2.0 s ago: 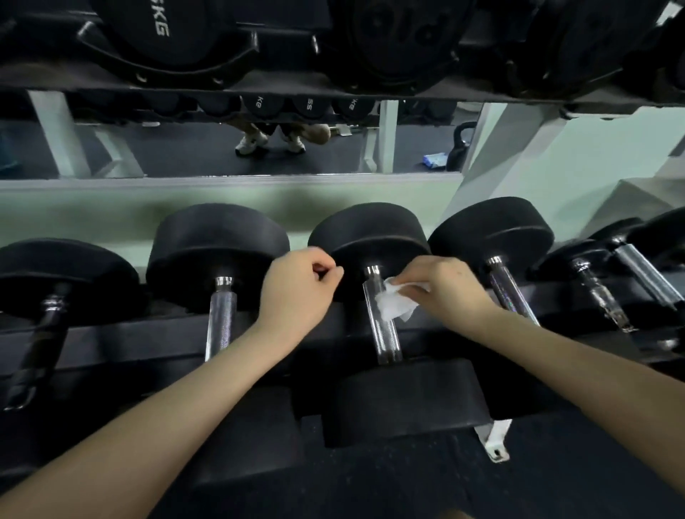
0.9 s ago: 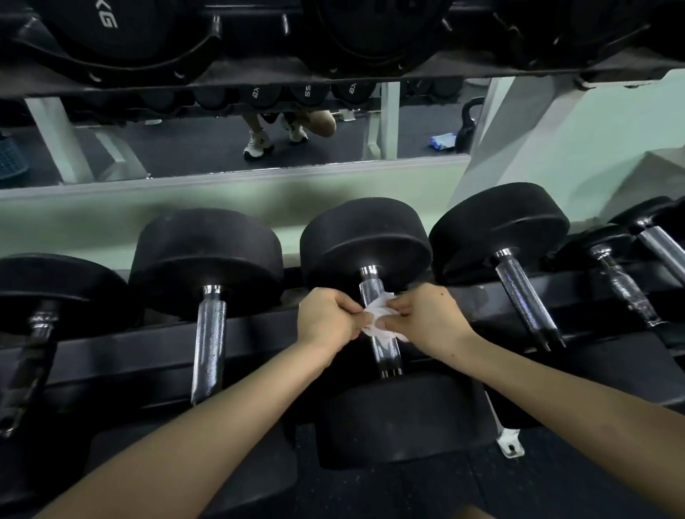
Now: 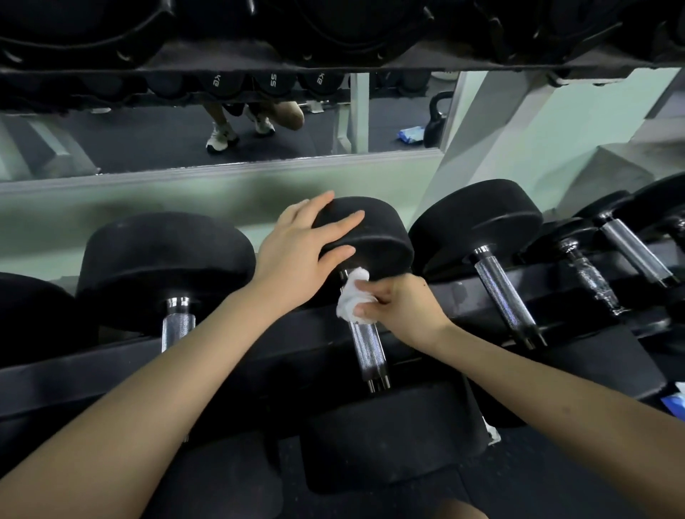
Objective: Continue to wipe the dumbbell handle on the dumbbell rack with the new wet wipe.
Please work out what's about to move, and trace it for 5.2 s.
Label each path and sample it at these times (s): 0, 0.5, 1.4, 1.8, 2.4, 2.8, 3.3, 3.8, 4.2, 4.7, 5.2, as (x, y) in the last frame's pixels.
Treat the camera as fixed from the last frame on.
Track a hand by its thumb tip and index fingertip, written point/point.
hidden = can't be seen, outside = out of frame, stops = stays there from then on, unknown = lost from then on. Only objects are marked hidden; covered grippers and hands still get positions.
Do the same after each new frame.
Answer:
white wet wipe: (354, 297) (359, 303) (360, 327) (365, 313) (375, 360) (361, 327) (363, 327) (356, 323) (349, 293) (350, 296) (355, 324)
left hand: (350, 243)/(361, 208) (349, 245)/(361, 215) (353, 243)/(362, 213) (350, 244)/(362, 213) (349, 243)/(362, 211) (323, 234)/(329, 219) (350, 319)/(353, 320) (354, 305)/(343, 304) (354, 282)/(339, 288) (363, 282)/(351, 289) (365, 283)/(367, 296)
right hand: (354, 309)/(352, 285) (355, 324)/(361, 318) (349, 313)/(353, 309) (347, 296)/(357, 288) (363, 379)/(374, 370) (340, 324)/(356, 295) (369, 327)/(369, 313) (360, 323)/(361, 303) (349, 293)/(364, 292) (358, 295)/(385, 313) (351, 307)/(382, 319)

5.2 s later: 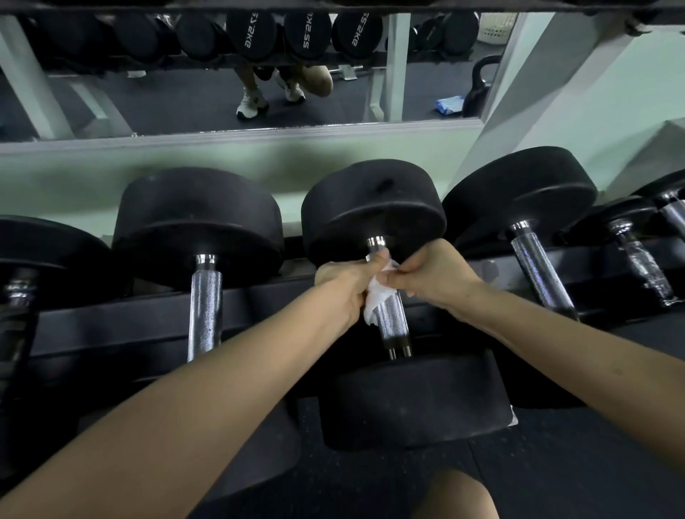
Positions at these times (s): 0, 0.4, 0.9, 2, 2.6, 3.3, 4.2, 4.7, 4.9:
white wet wipe: (378, 293) (388, 326) (386, 325) (381, 333) (473, 268) (581, 239) (550, 254) (520, 263) (531, 258)
left hand: (392, 252)/(393, 265) (404, 295)/(377, 301) (400, 315)/(377, 297) (402, 310)/(388, 316) (487, 248)/(475, 246) (549, 229)/(536, 220) (532, 247)/(523, 265) (519, 250)/(526, 262) (513, 239)/(521, 247)
right hand: (376, 276)/(406, 291) (386, 325)/(419, 328) (386, 330)/(405, 326) (367, 324)/(407, 332) (522, 268)/(513, 258) (627, 230)/(629, 221) (577, 240)/(562, 239) (526, 254)/(523, 276) (521, 224)/(518, 248)

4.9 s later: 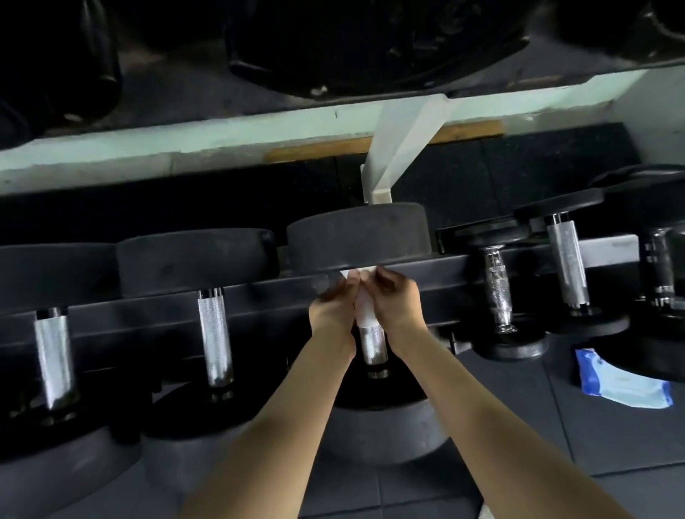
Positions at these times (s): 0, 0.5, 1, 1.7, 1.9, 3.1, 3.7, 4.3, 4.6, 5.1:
white wet wipe: (364, 300) (367, 300) (365, 303) (370, 338) (376, 320) (365, 305) (370, 336) (461, 341) (561, 324) (497, 283)
left hand: (358, 273)/(364, 282) (360, 277)/(359, 287) (363, 291)/(361, 290) (374, 360)/(358, 369) (354, 322)/(345, 322) (361, 288)/(360, 287) (371, 349)/(365, 349) (447, 347)/(429, 324) (523, 318)/(526, 319) (488, 272)/(476, 273)
right hand: (355, 269)/(359, 285) (351, 271)/(358, 285) (359, 291)/(360, 289) (376, 365)/(403, 366) (393, 324)/(398, 319) (364, 288)/(359, 286) (366, 360)/(398, 365) (485, 366)/(487, 351) (593, 329)/(595, 329) (508, 267)/(498, 269)

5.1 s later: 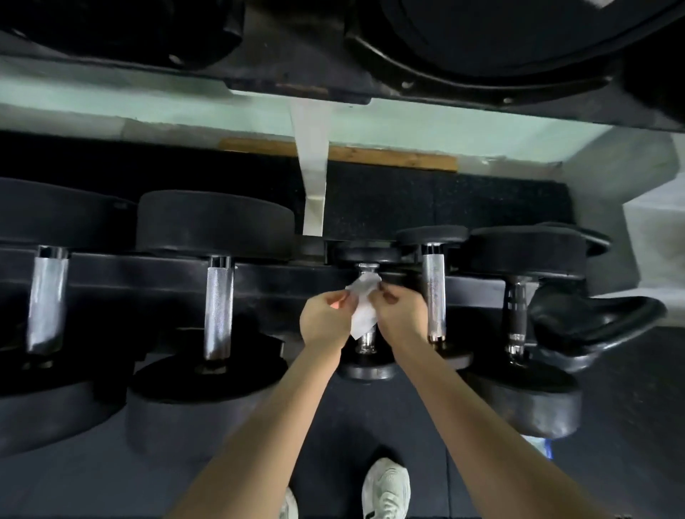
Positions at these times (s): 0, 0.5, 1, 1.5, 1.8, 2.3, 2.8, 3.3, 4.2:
white wet wipe: (364, 303) (369, 308) (368, 310) (361, 300) (370, 313) (371, 301) (368, 311) (363, 283) (365, 311)
left hand: (355, 289)/(350, 290) (366, 310)/(368, 321) (373, 314)/(363, 327) (362, 244)/(354, 239) (373, 243)/(380, 236) (371, 240)/(379, 238) (374, 245)/(380, 239) (380, 255)/(381, 238) (386, 268)/(384, 238)
right hand: (376, 289)/(371, 289) (374, 313)/(368, 328) (387, 325)/(376, 321) (357, 285)/(371, 288) (390, 308)/(374, 291) (365, 326)/(364, 306) (366, 302)/(369, 292) (373, 289)/(364, 277) (373, 313)/(354, 314)

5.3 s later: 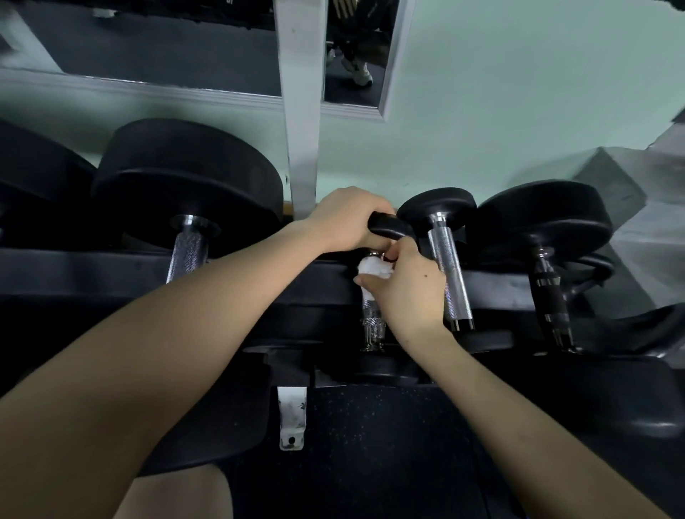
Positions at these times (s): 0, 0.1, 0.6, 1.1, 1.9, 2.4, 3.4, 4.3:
white wet wipe: (374, 272) (372, 273) (421, 261) (395, 262) (370, 266) (453, 256) (384, 257) (374, 286)
left hand: (392, 244)/(390, 230) (393, 243)/(388, 227) (384, 241)/(377, 223) (381, 243)/(369, 228) (386, 242)/(389, 220) (394, 243)/(378, 228) (368, 248)/(354, 230) (370, 247)/(353, 231)
right hand: (355, 272)/(384, 260) (352, 272)/(381, 270) (410, 250)/(418, 249) (386, 256)/(389, 251) (374, 258)/(381, 290) (456, 244)/(463, 265) (386, 247)/(383, 247) (370, 282)/(371, 277)

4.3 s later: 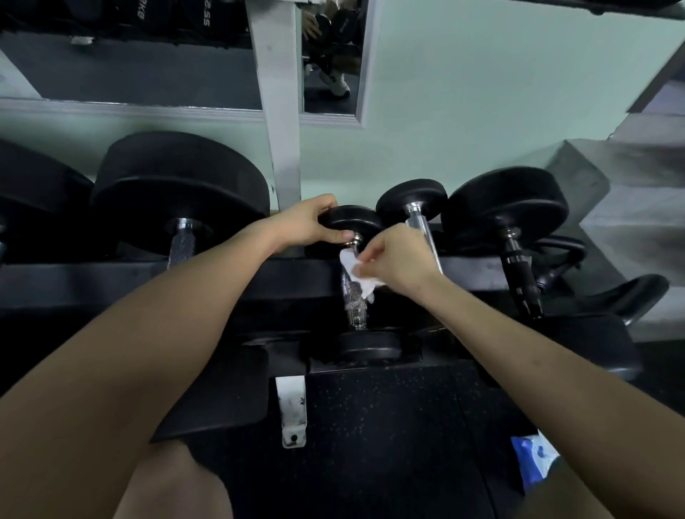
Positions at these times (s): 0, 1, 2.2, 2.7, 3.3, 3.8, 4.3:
white wet wipe: (359, 273) (444, 224) (428, 270) (424, 276) (407, 261) (426, 255) (414, 239)
left hand: (353, 239)/(336, 225) (405, 192)/(394, 160) (439, 195)/(425, 190) (438, 195)/(421, 194) (412, 199)/(410, 193) stops
right hand: (355, 269)/(355, 265) (453, 223)/(445, 217) (421, 256)/(435, 255) (410, 267)/(405, 274) (407, 253)/(426, 258) (419, 258)/(449, 273) (415, 245)/(410, 235)

